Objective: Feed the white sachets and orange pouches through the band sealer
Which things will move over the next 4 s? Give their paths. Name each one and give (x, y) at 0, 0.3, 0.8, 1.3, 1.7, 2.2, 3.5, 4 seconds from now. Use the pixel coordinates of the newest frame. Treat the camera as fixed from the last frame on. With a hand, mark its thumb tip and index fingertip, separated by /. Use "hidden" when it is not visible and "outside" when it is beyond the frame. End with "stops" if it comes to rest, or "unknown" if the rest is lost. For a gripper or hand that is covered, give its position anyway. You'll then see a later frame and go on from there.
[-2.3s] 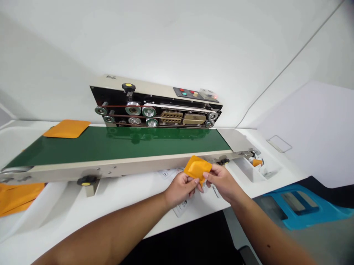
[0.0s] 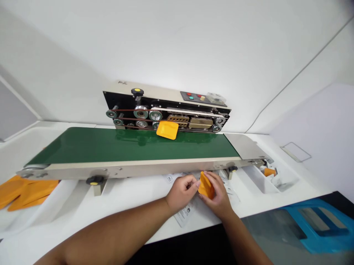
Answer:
orange pouch: (206, 185) (206, 187) (202, 193) (205, 187) (208, 185) (209, 191) (206, 192) (205, 187)
left hand: (200, 183)/(195, 192) (200, 181)/(195, 189) (201, 183)/(199, 188) (202, 181)/(197, 179) (202, 181)/(199, 183) (202, 186)/(197, 192) (203, 183)/(201, 187) (202, 181)/(199, 187)
right hand: (200, 192)/(205, 173) (200, 195)/(205, 175) (198, 208)/(205, 182) (211, 188)/(213, 175) (214, 185)/(213, 183) (211, 186)/(210, 187) (207, 183)/(207, 187) (208, 188)/(209, 192)

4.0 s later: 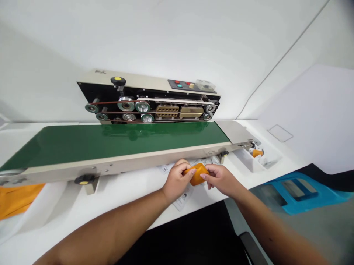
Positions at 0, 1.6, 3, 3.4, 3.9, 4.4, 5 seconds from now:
orange pouch: (197, 174) (15, 151) stops
white sachet: hidden (201, 174) (198, 173) (198, 173) (201, 177) (200, 186) (201, 178)
left hand: (195, 169)/(193, 174) (193, 168)/(195, 169) (196, 171)/(195, 179) (196, 171)/(195, 179) (200, 180)/(200, 177) (198, 182)/(202, 175) (197, 173)/(194, 169)

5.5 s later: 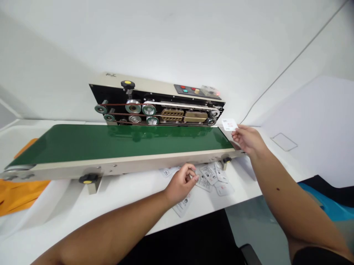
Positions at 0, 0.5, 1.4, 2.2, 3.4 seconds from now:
white sachet: (230, 125) (208, 124) stops
white sachet: hidden hidden (207, 178) (230, 126) (182, 123)
left hand: (199, 177)/(195, 172) (203, 191)/(197, 195) (200, 180)/(200, 176) (200, 176)/(195, 174) (206, 197)/(205, 186)
right hand: (233, 128)/(233, 128) (222, 155)/(220, 150) (209, 178)/(215, 165) (232, 129)/(231, 131) (212, 181)/(212, 176)

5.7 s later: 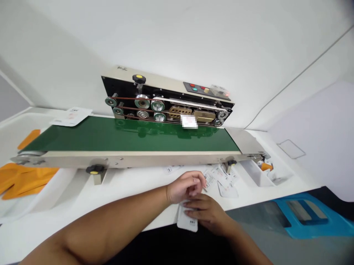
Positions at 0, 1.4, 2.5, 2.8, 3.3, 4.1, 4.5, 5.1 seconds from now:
white sachet: (174, 170) (174, 170) (197, 188) (206, 194) (221, 199) (215, 124) stops
white sachet: hidden hidden hidden hidden (210, 178) (210, 178) (209, 182) (208, 194)
left hand: (203, 185)/(205, 192) (208, 193)/(203, 189) (212, 198)/(209, 199) (209, 196)/(210, 187) (211, 193)/(202, 184) (209, 187)/(202, 183) (205, 183)/(200, 183) (210, 202)/(210, 198)

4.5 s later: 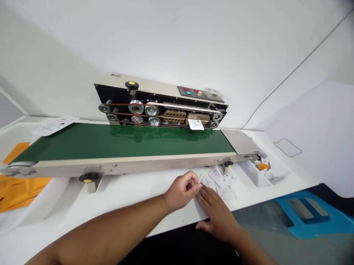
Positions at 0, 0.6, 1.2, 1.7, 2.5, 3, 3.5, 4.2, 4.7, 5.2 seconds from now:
white sachet: (206, 185) (205, 197) (210, 194) (217, 166) (210, 127) stops
white sachet: (218, 177) (218, 177) (218, 177) (218, 177) (218, 177) (232, 181) (246, 184) (211, 193) (215, 201) (208, 170)
left hand: (202, 186)/(197, 187) (208, 205)/(208, 201) (207, 196)/(205, 183) (209, 194)/(202, 188) (203, 189)/(201, 187) (203, 189)/(200, 188) (205, 199)/(204, 195) (205, 197)/(204, 185) (208, 206)/(202, 193) (206, 198)/(203, 183)
right hand: (198, 220)/(193, 193) (218, 192)/(217, 190) (222, 188)/(223, 187) (218, 169)/(217, 168) (239, 158)/(240, 152) unknown

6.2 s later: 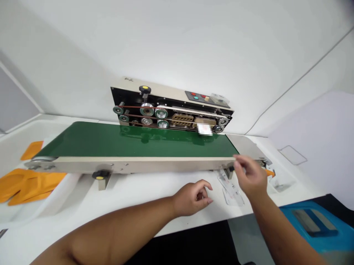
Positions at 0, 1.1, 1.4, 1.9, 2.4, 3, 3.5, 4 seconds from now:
white sachet: (232, 193) (212, 210) (214, 196) (215, 197) (221, 201) (228, 130) (209, 130) (209, 130)
white sachet: hidden hidden hidden hidden hidden (217, 197) (217, 197) (214, 224)
left hand: (212, 203)/(211, 192) (208, 215)/(213, 202) (203, 184)/(206, 185) (212, 198)/(212, 186) (212, 205)/(208, 193) (211, 206)/(212, 190) (210, 204)/(212, 190) (214, 214)/(215, 200)

